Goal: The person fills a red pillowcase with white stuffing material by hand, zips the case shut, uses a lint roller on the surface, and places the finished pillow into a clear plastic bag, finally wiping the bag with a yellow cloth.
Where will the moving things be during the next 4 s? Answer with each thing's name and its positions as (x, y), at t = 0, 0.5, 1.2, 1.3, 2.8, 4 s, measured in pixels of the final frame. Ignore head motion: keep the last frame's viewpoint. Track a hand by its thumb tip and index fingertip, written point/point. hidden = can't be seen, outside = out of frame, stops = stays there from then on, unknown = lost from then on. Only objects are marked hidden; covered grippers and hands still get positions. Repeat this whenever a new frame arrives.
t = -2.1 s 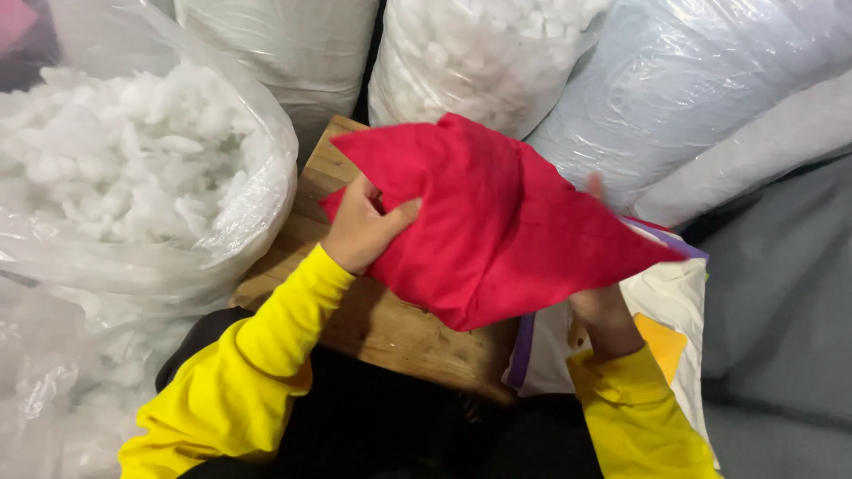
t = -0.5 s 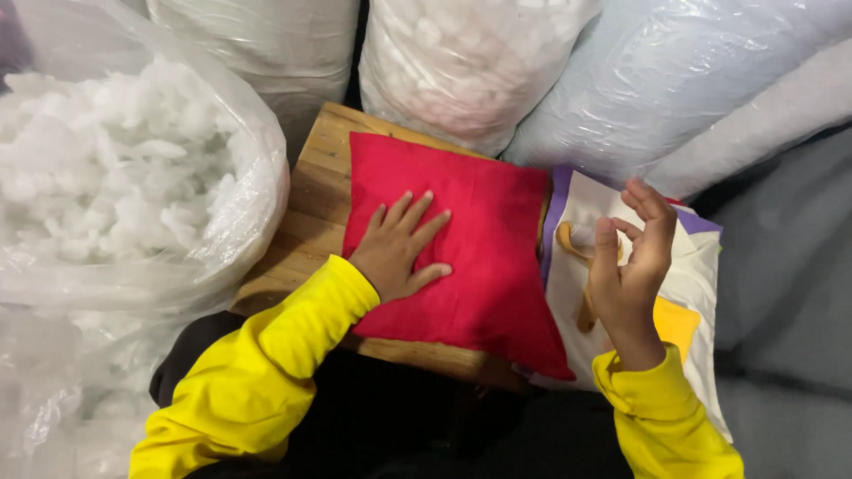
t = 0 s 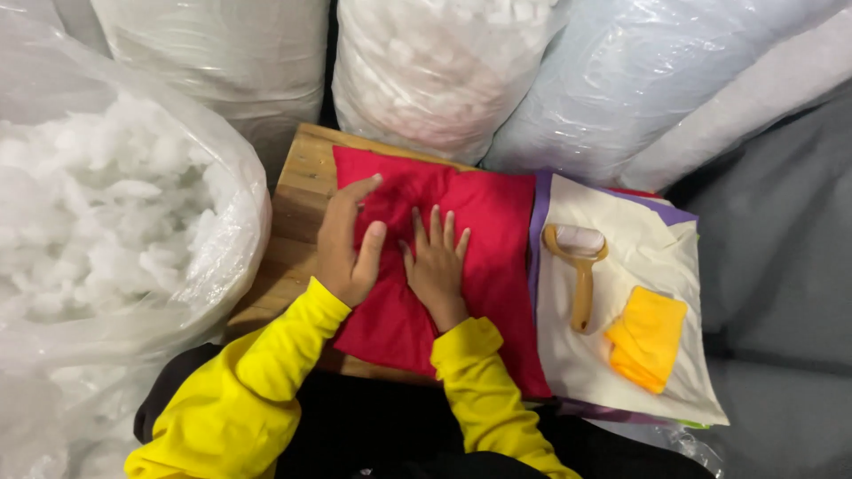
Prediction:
red pillow: (437, 263) (440, 264) (437, 268) (439, 271) (442, 280) (417, 274)
left hand: (377, 224)/(381, 184) (431, 303)/(439, 233) (416, 277)/(423, 242) (424, 270)/(434, 233) (391, 255)/(362, 216) (386, 285)/(384, 247)
right hand: (405, 246)/(415, 210) (394, 283)/(394, 246) (439, 263)/(452, 239) (460, 248)/(478, 215) (493, 277)/(512, 250) (536, 288)/(535, 268)

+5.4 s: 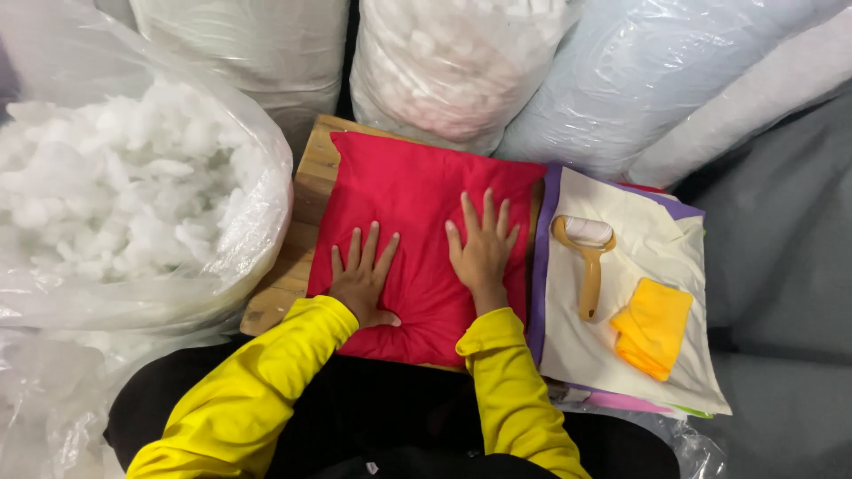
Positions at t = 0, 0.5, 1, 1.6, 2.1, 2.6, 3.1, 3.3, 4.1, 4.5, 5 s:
red pillow: (426, 250) (432, 254) (437, 252) (437, 265) (434, 257) (433, 254) (427, 245) (429, 250) (435, 260) stops
lint roller: (587, 254) (587, 254) (587, 254) (587, 254) (587, 254) (587, 254) (587, 254) (587, 254) (585, 253) (548, 237) (390, 187)
open bag of white stuffing: (136, 186) (136, 186) (136, 186) (136, 186) (136, 186) (136, 186) (136, 186) (136, 186) (102, 204) (105, 196) (95, 205)
left hand: (394, 326)/(395, 236) (398, 327)/(394, 237) (339, 246)/(292, 230) (314, 281)/(282, 284) (408, 285)/(409, 241) (429, 227)/(435, 187) (416, 275)/(399, 230) (415, 303)/(397, 250) (256, 247)/(229, 207) (257, 222)/(208, 199) (388, 326)/(355, 272)
right hand: (448, 223)/(463, 194) (417, 269)/(426, 238) (451, 262)/(463, 230) (452, 275)/(464, 241) (435, 263)/(441, 229) (437, 215)/(444, 183) (433, 266)/(440, 231) (446, 299)/(450, 261) (573, 282)/(590, 249) (544, 261)/(557, 241) (392, 211)/(392, 193)

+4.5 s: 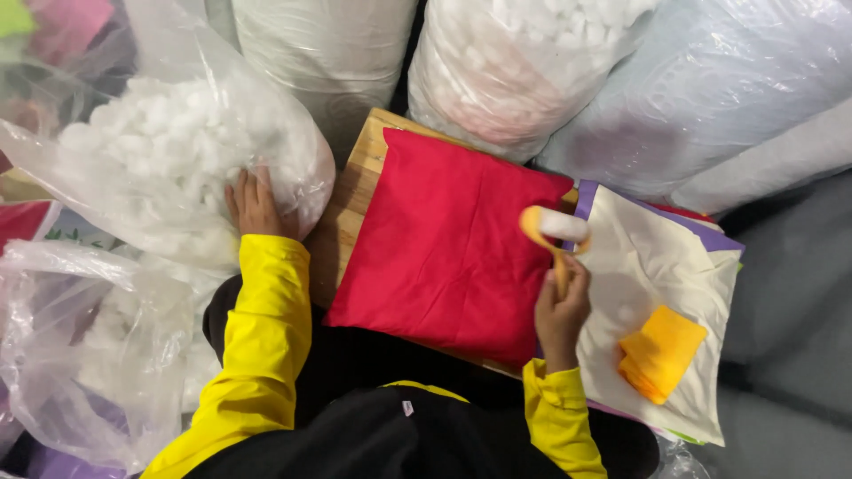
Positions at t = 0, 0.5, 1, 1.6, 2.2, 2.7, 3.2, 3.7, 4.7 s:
lint roller: (558, 246) (420, 175) (465, 325) (478, 185) (500, 326) (532, 195) (521, 307) (488, 262) (509, 332)
left hand: (300, 188)/(262, 163) (397, 300)/(377, 247) (422, 347)/(384, 300) (445, 337)/(444, 287) (446, 331)/(445, 288) (445, 325)/(449, 289) (445, 329)/(447, 293) (447, 328)/(447, 290) (438, 319)/(410, 268)
right hand: (549, 268)/(565, 252) (419, 197)/(421, 180) (476, 364)/(480, 336) (477, 207)/(483, 184) (500, 361)/(504, 331) (528, 218)/(538, 198) (521, 340)/(527, 313) (489, 291)/(493, 269) (525, 368)/(526, 344)

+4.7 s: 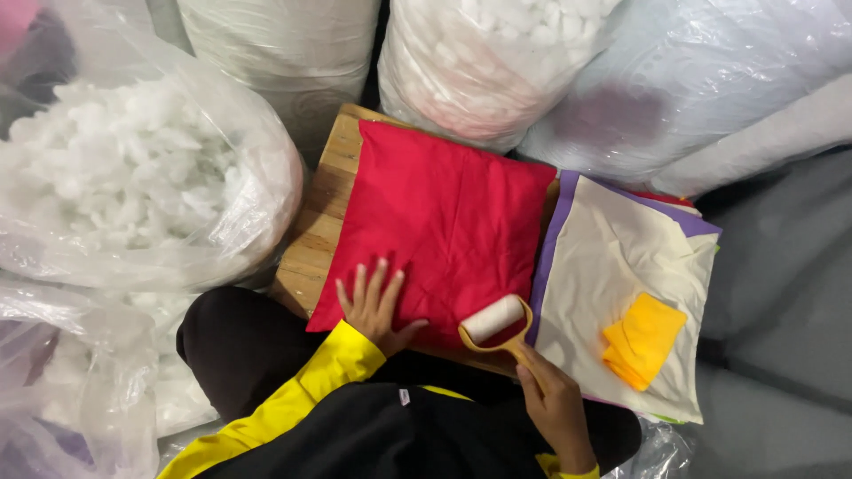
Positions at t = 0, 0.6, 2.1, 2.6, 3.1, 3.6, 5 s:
red pillow: (439, 234) (444, 242) (478, 289) (457, 237) (452, 232) (457, 234) (448, 230)
lint roller: (503, 335) (399, 202) (784, 376) (551, 243) (424, 213) (435, 231) (478, 252)
left hand: (430, 321)/(399, 271) (419, 314)/(375, 250) (352, 203)/(346, 205) (422, 309)/(397, 245) (426, 321)/(397, 256) (421, 324)/(391, 255) (414, 325)/(376, 257)
right hand: (520, 371)/(521, 346) (404, 233)/(400, 210) (671, 312)/(677, 301) (546, 277)/(549, 266) (435, 247)/(426, 219) (446, 271)/(439, 240) (472, 288)/(478, 252)

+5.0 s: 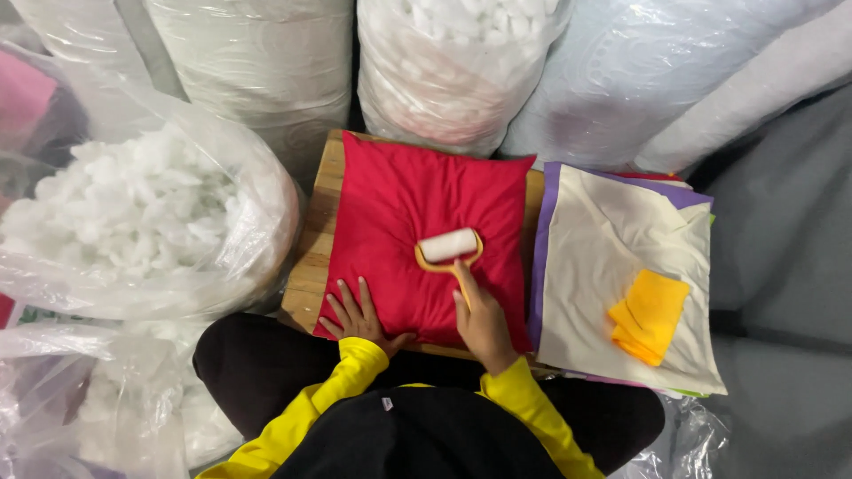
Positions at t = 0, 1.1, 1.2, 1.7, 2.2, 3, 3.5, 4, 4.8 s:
lint roller: (453, 259) (506, 222) (506, 267) (446, 306) (384, 254) (419, 300) (509, 321) (441, 225) (515, 331)
left hand: (409, 341)/(362, 279) (443, 346)/(432, 279) (445, 346)/(432, 279) (417, 328)/(360, 277) (414, 339)/(359, 280) (414, 345)/(361, 282) (415, 343)/(362, 279) stops
right hand: (453, 295)/(453, 260) (506, 243)/(511, 221) (507, 293)/(511, 268) (462, 341)/(455, 314) (402, 283)/(395, 267) (444, 321)/(436, 314) (539, 348)/(526, 329) (453, 247)/(451, 227) (534, 365)/(534, 337)

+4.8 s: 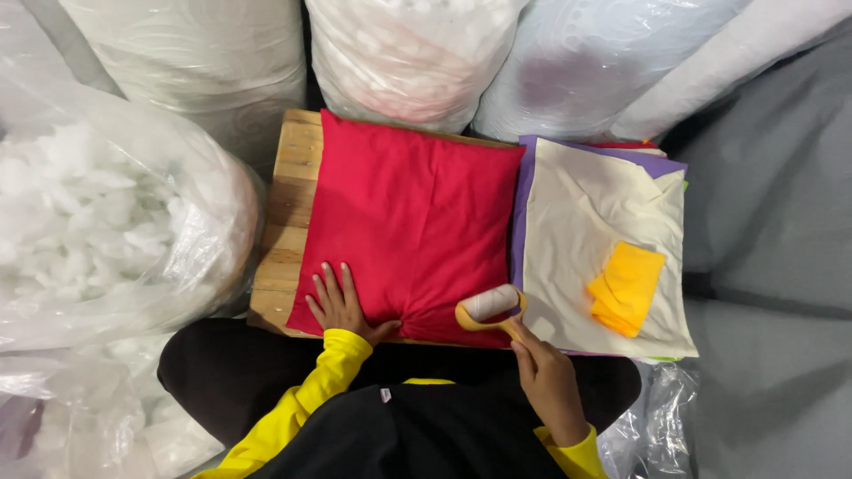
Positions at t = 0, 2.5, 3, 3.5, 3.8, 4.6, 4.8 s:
lint roller: (497, 315) (577, 254) stops
clear plastic packing bag: hidden hidden hidden (761, 355) (517, 205) (462, 257) (453, 263)
left hand: (399, 325)/(341, 267) (422, 280)/(412, 237) (428, 281)/(418, 239) (441, 273)/(439, 239) (407, 301)/(410, 250) (378, 299)/(383, 290) (382, 316)/(373, 306)

